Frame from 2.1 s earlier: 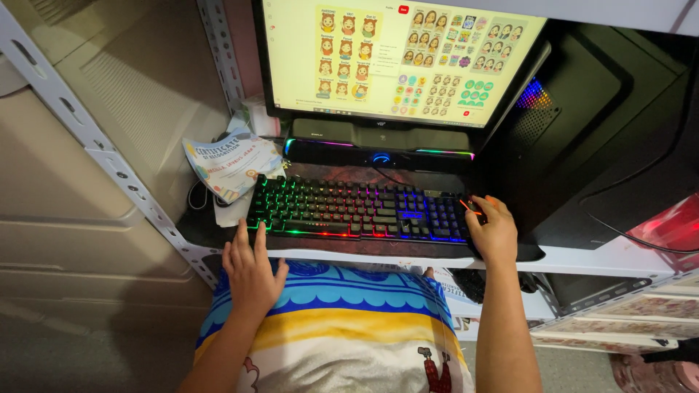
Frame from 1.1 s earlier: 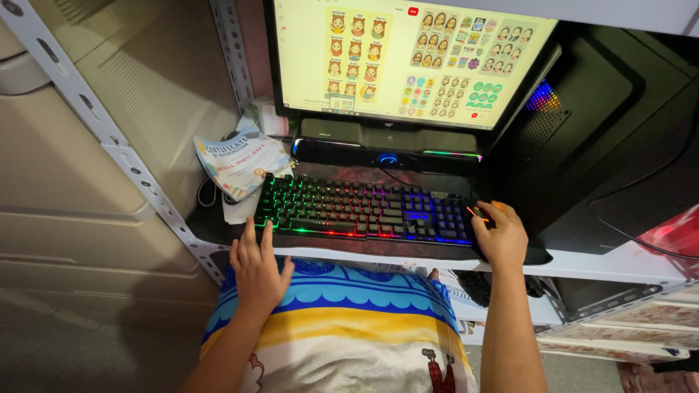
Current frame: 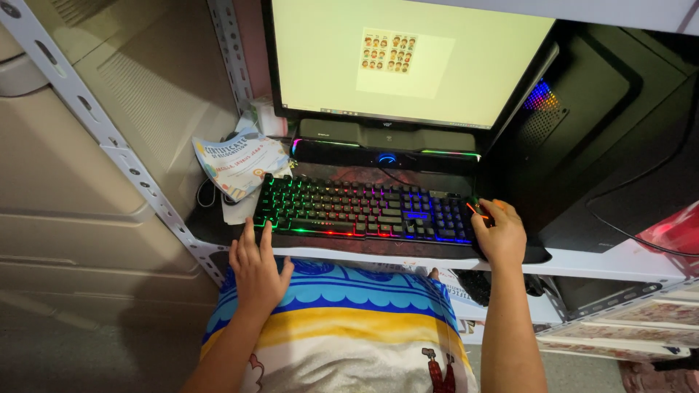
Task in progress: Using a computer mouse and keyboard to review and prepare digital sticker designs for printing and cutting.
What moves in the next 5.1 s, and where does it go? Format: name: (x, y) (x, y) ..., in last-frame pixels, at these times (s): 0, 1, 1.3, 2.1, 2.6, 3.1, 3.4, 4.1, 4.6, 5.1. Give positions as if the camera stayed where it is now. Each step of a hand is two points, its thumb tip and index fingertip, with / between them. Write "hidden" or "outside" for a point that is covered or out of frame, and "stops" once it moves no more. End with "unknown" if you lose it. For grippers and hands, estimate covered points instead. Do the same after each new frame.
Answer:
left hand: (286, 259)/(268, 223) (284, 259)/(268, 225) (285, 260)/(267, 226) (285, 259)/(268, 225) (282, 257)/(271, 220) (280, 255)/(279, 218) (282, 251)/(298, 215) (335, 280)/(336, 244) (342, 380)/(361, 365) unknown
right hand: (478, 214)/(482, 199) (475, 213)/(489, 194) (476, 215)/(486, 198) (477, 213)/(488, 197) (476, 216)/(484, 200) (478, 218)/(490, 198) (477, 217)/(488, 201) (469, 228)/(467, 223) (337, 354)/(343, 354) (330, 362)/(343, 365)

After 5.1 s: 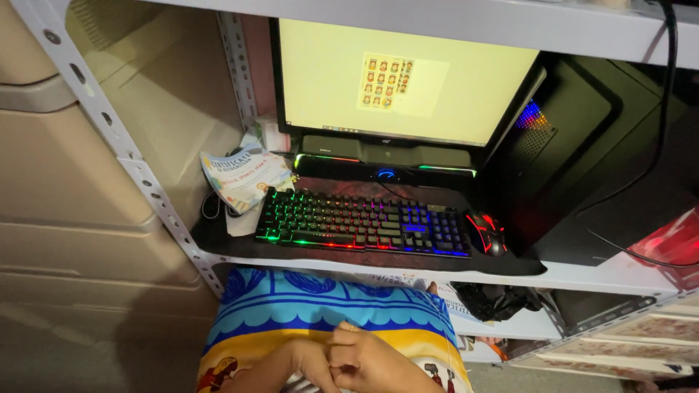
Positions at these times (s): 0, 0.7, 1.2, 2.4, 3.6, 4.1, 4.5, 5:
right hand: (328, 370)/(341, 372) (328, 372)/(338, 372) (320, 377)/(330, 375) (470, 228)/(482, 210) stops

